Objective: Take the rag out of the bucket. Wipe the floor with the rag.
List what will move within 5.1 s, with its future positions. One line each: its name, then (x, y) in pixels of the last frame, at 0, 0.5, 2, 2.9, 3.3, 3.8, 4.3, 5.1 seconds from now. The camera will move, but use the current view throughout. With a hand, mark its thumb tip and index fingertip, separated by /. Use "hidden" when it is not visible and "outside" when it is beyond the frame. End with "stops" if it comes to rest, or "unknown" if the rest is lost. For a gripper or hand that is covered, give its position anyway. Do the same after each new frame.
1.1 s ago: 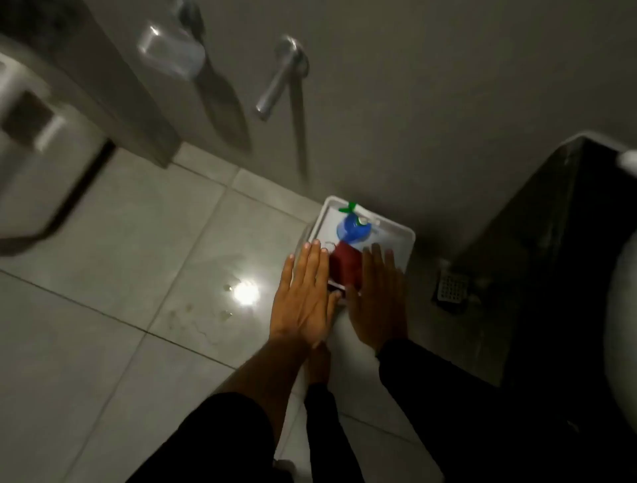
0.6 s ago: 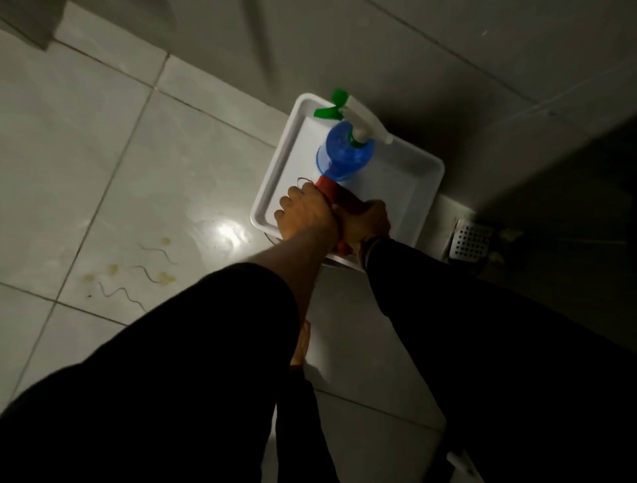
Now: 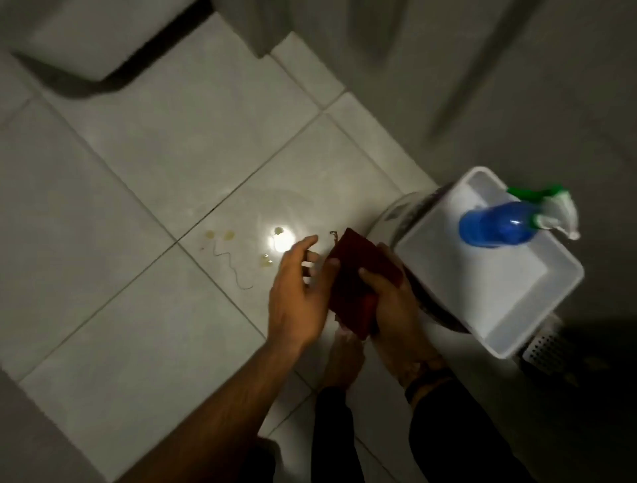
red rag: (356, 279) (214, 225) (236, 232) (202, 285) (239, 224) (251, 304) (203, 275) (236, 308)
left hand: (316, 261)/(305, 241) (197, 292)/(174, 279) (195, 298)/(177, 281) stops
right hand: (351, 270)/(359, 249) (218, 234)/(211, 212) (238, 249)/(235, 228) (202, 296)/(190, 281) (237, 233)/(235, 213) (257, 317)/(247, 296) (203, 283)/(193, 267) (239, 325)/(224, 308)

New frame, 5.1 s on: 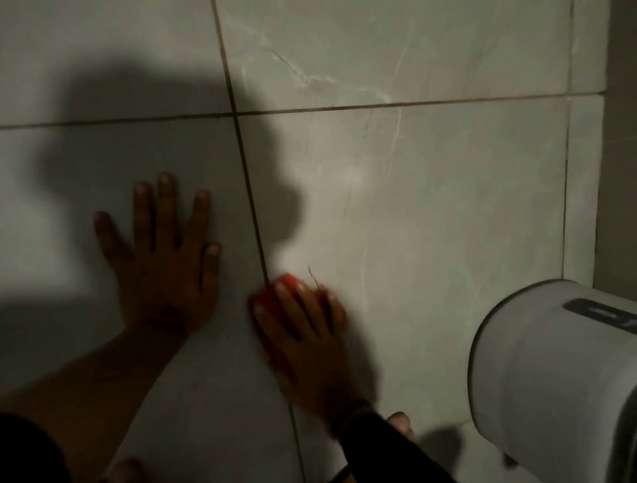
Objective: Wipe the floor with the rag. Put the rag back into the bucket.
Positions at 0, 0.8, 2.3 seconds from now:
red rag: (284, 314) (290, 296) outside
left hand: (207, 247)/(193, 192) (210, 248)/(194, 197) outside
right hand: (265, 345)/(257, 299) (282, 309)/(278, 276) outside

